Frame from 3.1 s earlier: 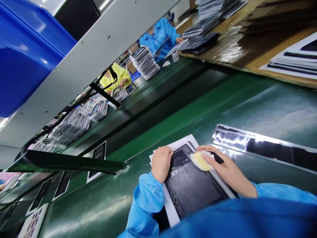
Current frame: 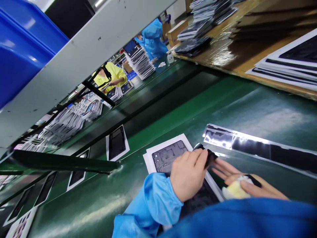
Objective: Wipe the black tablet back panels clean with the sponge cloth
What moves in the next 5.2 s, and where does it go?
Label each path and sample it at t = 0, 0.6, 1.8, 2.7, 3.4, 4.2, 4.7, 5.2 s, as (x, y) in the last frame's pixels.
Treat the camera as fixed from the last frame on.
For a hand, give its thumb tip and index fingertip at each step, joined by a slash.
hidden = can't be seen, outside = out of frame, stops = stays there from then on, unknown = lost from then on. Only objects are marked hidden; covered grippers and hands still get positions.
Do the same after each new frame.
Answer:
yellow and white sponge cloth: hidden (198, 175) (181, 149) stops
small glossy black film piece: (207, 156) (185, 157) (172, 154) stops
left hand: (205, 163)/(207, 150) (172, 155)/(175, 154) (162, 152)/(165, 150) stops

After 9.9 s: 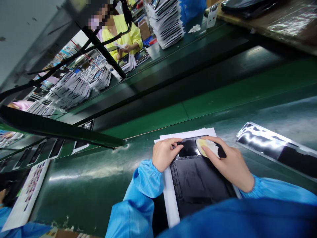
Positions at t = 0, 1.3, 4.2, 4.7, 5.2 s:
yellow and white sponge cloth: (207, 147) (207, 147) hidden hidden (284, 211)
black tablet back panel on white sheet: (201, 180) (201, 180) hidden (153, 110) (175, 126)

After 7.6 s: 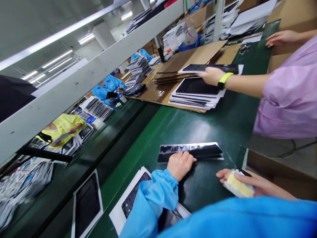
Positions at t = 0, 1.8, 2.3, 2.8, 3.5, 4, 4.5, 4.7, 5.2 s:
yellow and white sponge cloth: (239, 185) hidden (162, 164) (143, 184) stops
small glossy black film piece: hidden (148, 185) (148, 189) (147, 194) (147, 194) stops
left hand: (194, 158)/(188, 161) (132, 192)/(135, 193) (129, 195)/(132, 197) (130, 196)/(133, 197) (130, 195)/(133, 197) (131, 195)/(133, 197) (131, 196)/(134, 197) (133, 198)/(133, 197) (134, 198)/(134, 197)

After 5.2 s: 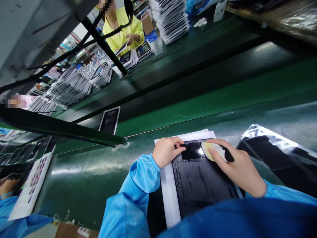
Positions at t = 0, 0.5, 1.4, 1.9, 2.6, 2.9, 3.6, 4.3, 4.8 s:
yellow and white sponge cloth: (213, 151) (214, 151) (213, 151) (216, 148) (248, 151) (234, 158) (222, 175) (258, 154) (288, 193)
black tablet back panel on white sheet: (203, 181) (203, 181) (203, 181) (203, 181) (203, 181) (202, 178) (203, 180) (232, 167) (138, 110)
small glossy black film piece: (192, 151) (192, 151) (193, 149) (193, 149) (193, 149) (194, 147) (190, 149) (217, 124) (134, 99)
left hand: (184, 148)/(183, 146) (184, 148)/(183, 146) (180, 158)/(189, 151) (176, 164)/(188, 158) (203, 159)/(209, 150) (197, 142)/(196, 139) (191, 140)/(193, 143) (180, 149)/(175, 131) (134, 111)/(134, 112)
right hand: (210, 149)/(207, 143) (210, 149)/(207, 143) (210, 147)/(206, 142) (209, 146)/(204, 142) (250, 146)/(240, 139) (239, 149)/(227, 143) (225, 161)/(210, 156) (257, 144)/(244, 140) unknown

